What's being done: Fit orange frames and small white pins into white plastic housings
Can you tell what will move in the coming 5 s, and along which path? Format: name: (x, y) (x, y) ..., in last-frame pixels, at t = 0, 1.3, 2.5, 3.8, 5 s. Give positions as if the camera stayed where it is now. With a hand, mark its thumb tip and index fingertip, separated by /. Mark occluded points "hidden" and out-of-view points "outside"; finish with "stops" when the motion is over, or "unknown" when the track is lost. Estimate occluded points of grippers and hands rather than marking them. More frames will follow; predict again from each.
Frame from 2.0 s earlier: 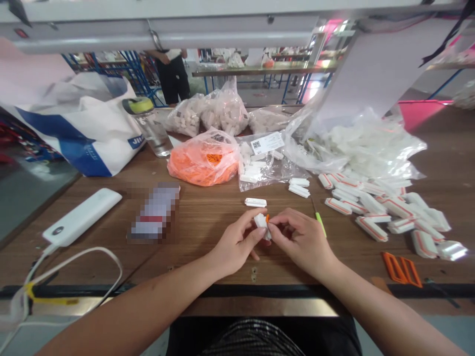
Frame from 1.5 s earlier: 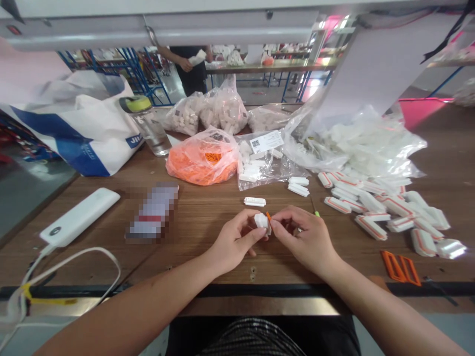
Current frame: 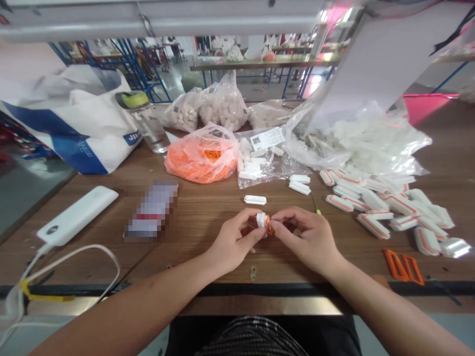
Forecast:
white plastic housing with orange frame: (263, 222) (258, 217) (258, 216) (257, 213) (260, 220)
left hand: (267, 230)/(267, 221) (263, 221)/(263, 216) (260, 218)/(263, 215) (263, 221)/(261, 211) (264, 226)/(271, 211)
right hand: (272, 223)/(271, 226) (271, 230)/(270, 233) (271, 232)/(267, 237) (272, 231)/(261, 229) (281, 219)/(271, 214)

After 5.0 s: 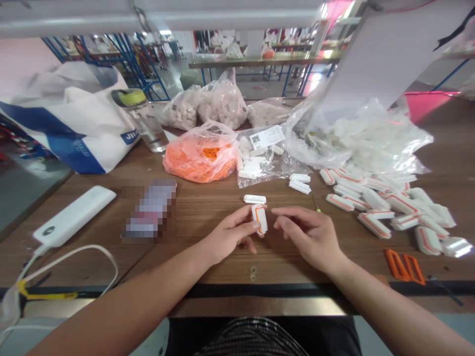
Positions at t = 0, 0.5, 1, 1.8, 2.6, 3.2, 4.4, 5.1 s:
white plastic housing with orange frame: (260, 220) (264, 230) (258, 222) (264, 230) hidden hidden hidden hidden
white plastic housing: (300, 186) (300, 186) (300, 186) (300, 186) (300, 186) (288, 199) (258, 233) (259, 235)
left hand: (263, 226)/(270, 211) (263, 234)/(279, 220) (259, 225)/(266, 205) (264, 241)/(273, 212) (262, 231)/(262, 209) (260, 232)/(260, 209) (254, 239)/(256, 234) (253, 245)/(253, 230)
right hand: (280, 219)/(271, 214) (271, 224)/(267, 222) (263, 233)/(259, 214) (268, 218)/(268, 230) (362, 171)/(368, 170) (290, 199)/(286, 200) (317, 210)/(317, 217) (307, 212)/(308, 216)

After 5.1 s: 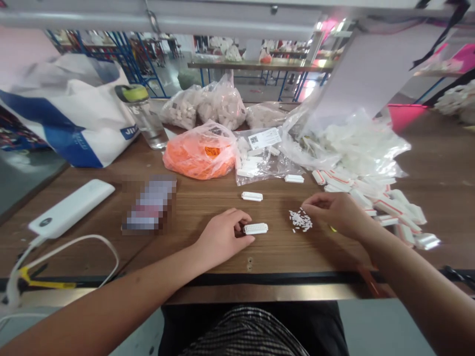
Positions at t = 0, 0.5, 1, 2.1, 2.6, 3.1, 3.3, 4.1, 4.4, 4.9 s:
right hand: (300, 208)/(300, 212) (255, 225)/(254, 231) (254, 228)/(253, 234) (303, 206)/(300, 210) (276, 214)/(276, 218) (253, 227)/(255, 233) (249, 232)/(252, 235) (305, 210)/(305, 215) (294, 211)/(295, 216) (257, 222)/(257, 227)

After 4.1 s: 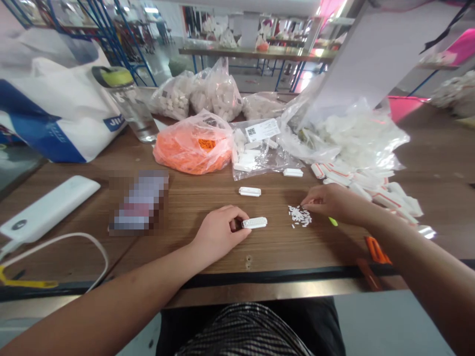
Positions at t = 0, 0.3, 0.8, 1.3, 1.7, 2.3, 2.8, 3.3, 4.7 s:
right hand: (305, 205)/(304, 210) (295, 207)/(295, 211) (256, 219)/(256, 224) (255, 220)/(255, 225) (254, 220)/(253, 226) (277, 203)/(274, 210) (303, 205)/(304, 210) (302, 204)/(302, 208) (250, 227)/(253, 232)

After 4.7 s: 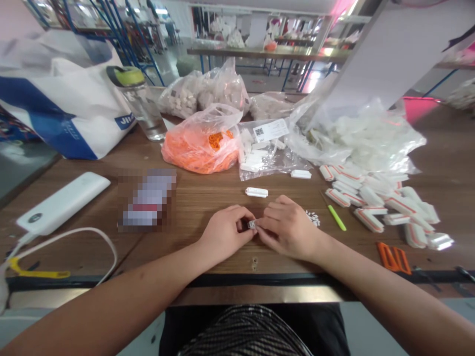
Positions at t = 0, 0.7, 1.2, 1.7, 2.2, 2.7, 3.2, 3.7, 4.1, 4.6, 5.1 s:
right hand: (256, 228)/(259, 233) (302, 206)/(299, 213) (301, 204)/(300, 212) (302, 206)/(299, 213) (279, 212)/(279, 216) (262, 220)/(263, 226) (264, 221)/(259, 225) (304, 205)/(304, 211) (302, 206)/(305, 212) (301, 204)/(302, 207) (307, 202)/(302, 204)

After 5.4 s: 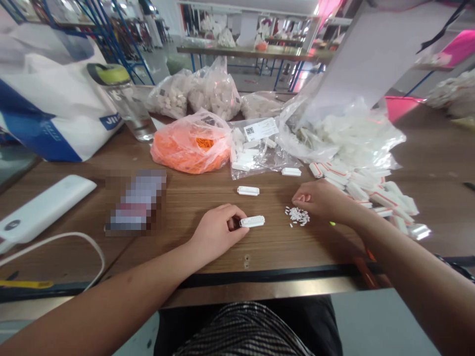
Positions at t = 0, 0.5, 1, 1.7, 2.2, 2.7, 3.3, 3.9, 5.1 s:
right hand: (297, 202)/(296, 205) (251, 220)/(253, 225) (248, 226)/(253, 230) (301, 204)/(297, 207) (305, 206)/(302, 210) (312, 204)/(310, 209) (311, 205)/(311, 211) (263, 215)/(263, 221) (278, 204)/(274, 211)

